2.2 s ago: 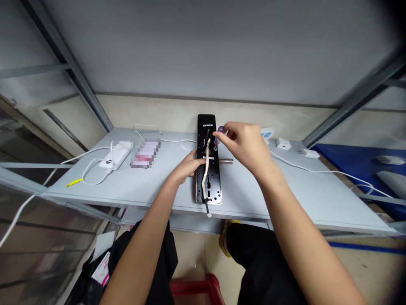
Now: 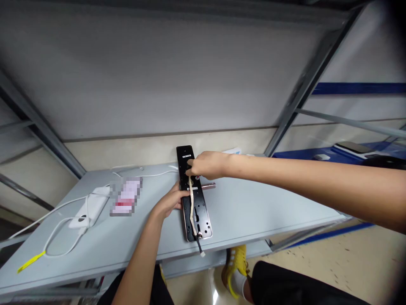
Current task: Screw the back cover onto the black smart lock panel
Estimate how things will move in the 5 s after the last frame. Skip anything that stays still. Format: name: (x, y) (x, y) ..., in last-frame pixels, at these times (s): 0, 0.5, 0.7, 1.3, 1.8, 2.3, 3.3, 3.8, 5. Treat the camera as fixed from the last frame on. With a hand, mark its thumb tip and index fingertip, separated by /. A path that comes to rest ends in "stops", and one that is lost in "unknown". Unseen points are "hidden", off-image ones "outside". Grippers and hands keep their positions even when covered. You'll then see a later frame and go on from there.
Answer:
purple-handled screwdriver: (197, 176) hidden hidden hidden hidden (206, 169) (216, 176) (216, 176) (190, 169)
left hand: (194, 194)/(191, 182) (194, 194)/(190, 183) (194, 194)/(190, 183) (192, 195)/(189, 183) (193, 193)/(190, 184) (191, 182)/(194, 177) (168, 173)/(168, 174) (168, 198)/(165, 202) (184, 186)/(186, 176)
right hand: (202, 170)/(194, 175) (205, 169)/(200, 174) (201, 179)/(202, 176) (200, 173)/(199, 176) (207, 166)/(196, 174) (212, 166)/(206, 169) (217, 177)/(214, 179) (218, 173)/(219, 176) (187, 167)/(190, 172)

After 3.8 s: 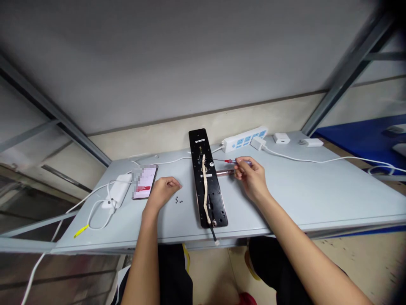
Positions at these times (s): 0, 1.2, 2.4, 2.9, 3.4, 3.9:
purple-handled screwdriver: (233, 162) (202, 156) (202, 155) (199, 156) (199, 156) (195, 158)
left hand: (182, 186)/(180, 190) (198, 174)/(199, 163) stops
right hand: (236, 159)/(238, 162) (198, 154)/(202, 159) (198, 154)/(201, 159) (196, 155)/(201, 161) (194, 158)/(196, 160) (192, 157)/(197, 158)

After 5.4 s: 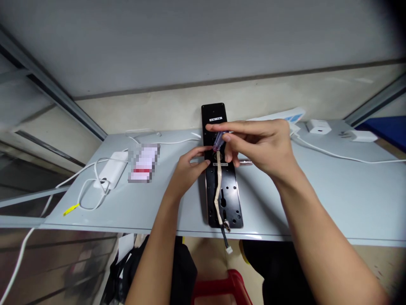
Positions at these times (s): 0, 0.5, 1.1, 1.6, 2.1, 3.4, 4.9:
purple-handled screwdriver: (218, 143) (218, 147) (222, 153) (220, 152) (219, 148) (224, 148) (248, 135)
left hand: (210, 161)/(213, 149) (211, 161)/(213, 149) (208, 162)/(210, 152) (206, 161)/(212, 155) (208, 160)/(214, 157) (207, 159)/(212, 157) (174, 180)/(176, 179)
right hand: (221, 136)/(214, 128) (215, 138)/(226, 134) (215, 139)/(229, 133) (216, 134)/(222, 130) (217, 132)/(213, 136) (216, 141)/(217, 137) (247, 120)/(243, 120)

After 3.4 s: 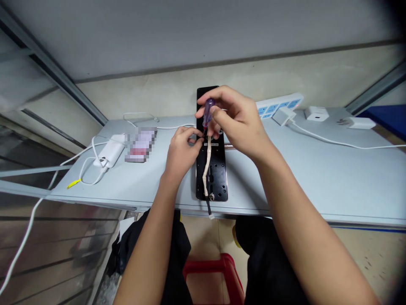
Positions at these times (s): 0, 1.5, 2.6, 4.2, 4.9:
purple-handled screwdriver: (207, 117) (230, 106) (227, 114) (223, 113) hidden
left hand: (199, 140)/(203, 137) (168, 161)/(171, 160) (189, 142)/(189, 144) (201, 144)/(200, 131) (208, 145)/(207, 133)
right hand: (199, 108)/(201, 107) (227, 88)/(227, 91) (227, 97)/(236, 103) (220, 98)/(217, 99) unknown

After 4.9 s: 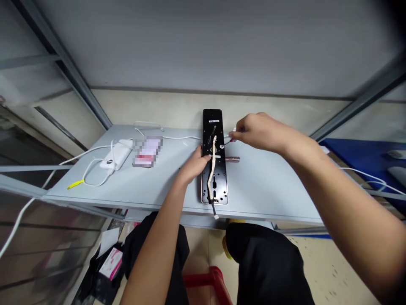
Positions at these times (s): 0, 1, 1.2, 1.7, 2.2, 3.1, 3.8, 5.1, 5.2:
purple-handled screwdriver: hidden (234, 133) (233, 135) (235, 134) (225, 135) hidden hidden (232, 136) (231, 136)

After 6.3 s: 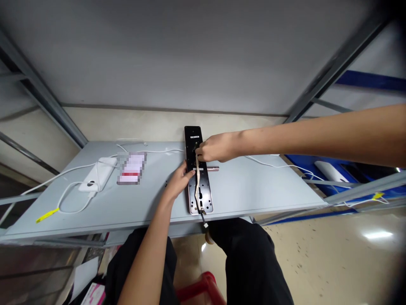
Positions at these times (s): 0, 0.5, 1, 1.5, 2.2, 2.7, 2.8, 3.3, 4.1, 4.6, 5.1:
left hand: (197, 171)/(197, 157) (197, 171)/(198, 159) (198, 171)/(197, 160) (200, 171)/(198, 159) (200, 171)/(199, 161) (200, 171)/(199, 161) (200, 171)/(199, 161) (198, 171)/(198, 162) (199, 171)/(199, 162) (198, 171)/(196, 160) (189, 164)/(192, 164)
right hand: (212, 152)/(207, 160) (209, 151)/(212, 151) (208, 148)/(204, 150) (210, 150)/(207, 146) (215, 142)/(214, 142) (213, 142)/(209, 139) (213, 142)/(209, 140) (216, 140)/(220, 142) (216, 141)/(218, 140) (223, 135)/(219, 134) (213, 135)/(209, 133)

